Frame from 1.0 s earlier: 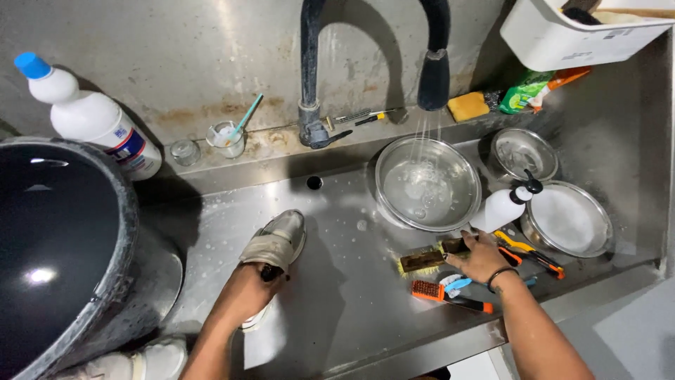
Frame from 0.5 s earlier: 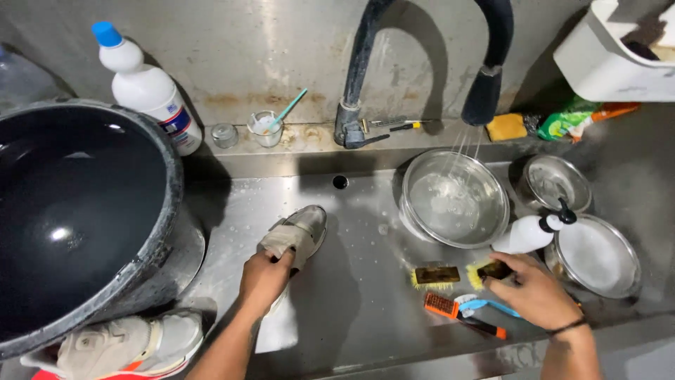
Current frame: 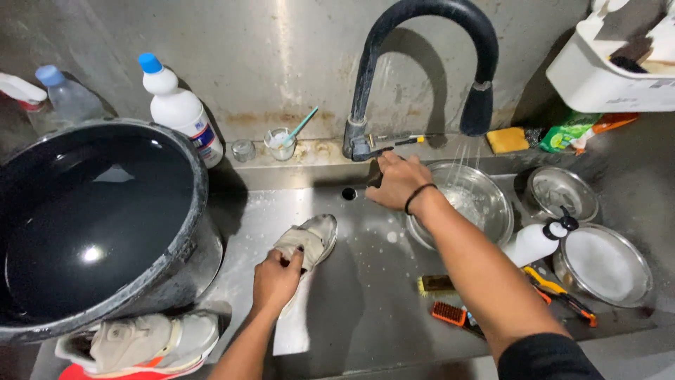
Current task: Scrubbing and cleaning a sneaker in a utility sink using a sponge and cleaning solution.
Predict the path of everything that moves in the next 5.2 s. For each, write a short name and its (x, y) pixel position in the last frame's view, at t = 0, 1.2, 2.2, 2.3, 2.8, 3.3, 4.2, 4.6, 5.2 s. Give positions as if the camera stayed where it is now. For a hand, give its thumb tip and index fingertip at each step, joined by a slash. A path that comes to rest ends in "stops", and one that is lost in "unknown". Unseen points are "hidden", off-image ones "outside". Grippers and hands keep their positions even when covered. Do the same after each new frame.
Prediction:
beige and grey sneaker: (306, 247) (312, 250) (303, 253) (301, 249) (303, 243) (302, 248) (300, 251) (313, 253) (320, 255)
wooden brush with yellow bristles: (376, 182) (342, 222) (329, 219) (307, 259) (337, 209) (326, 226) (315, 234) (336, 219) (456, 209)
left hand: (302, 250)/(287, 260) (316, 275)/(301, 248) (289, 249)/(296, 245) (291, 255)/(296, 243) (288, 255)/(296, 245) (287, 258)/(296, 248) (293, 259)/(299, 247) (291, 258)/(299, 248) (310, 261)/(302, 245)
right hand: (374, 196)/(382, 160) (332, 234)/(333, 220) (322, 246)/(325, 225) (305, 266)/(306, 240) (335, 228)/(337, 213) (323, 248)/(329, 223) (316, 256)/(317, 238) (326, 230)/(327, 219) (441, 214)/(469, 199)

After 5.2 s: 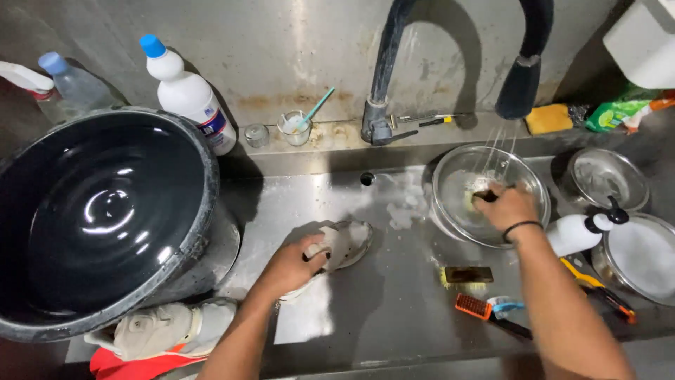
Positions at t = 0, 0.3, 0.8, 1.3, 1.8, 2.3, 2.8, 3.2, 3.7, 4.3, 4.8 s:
beige and grey sneaker: (335, 246) (332, 248) (321, 248) (326, 259) (333, 257) (334, 251) (321, 274) (336, 256) (342, 261) (348, 262) (348, 259)
wooden brush with yellow bristles: (482, 197) (380, 216) (339, 234) (336, 235) (372, 225) (438, 197) (323, 249) (348, 226) (341, 227) (369, 220) (467, 200)
left hand: (325, 253)/(317, 235) (331, 264)/(302, 223) (332, 270)/(318, 231) (329, 278)/(318, 233) (330, 277)/(316, 231) (341, 266)/(322, 238) (339, 271)/(335, 253) (335, 276)/(344, 253) (338, 278)/(343, 251) (342, 280)/(344, 240) (334, 271)/(333, 239)
right hand: (465, 203)/(496, 186) (376, 224)/(383, 209) (332, 252)/(339, 230) (339, 241)/(338, 231) (363, 227)/(362, 216) (425, 207)/(439, 192) (325, 248)/(332, 232) (338, 239)/(342, 235) (340, 233)/(342, 217) (358, 230)/(361, 215) (451, 205)/(465, 189)

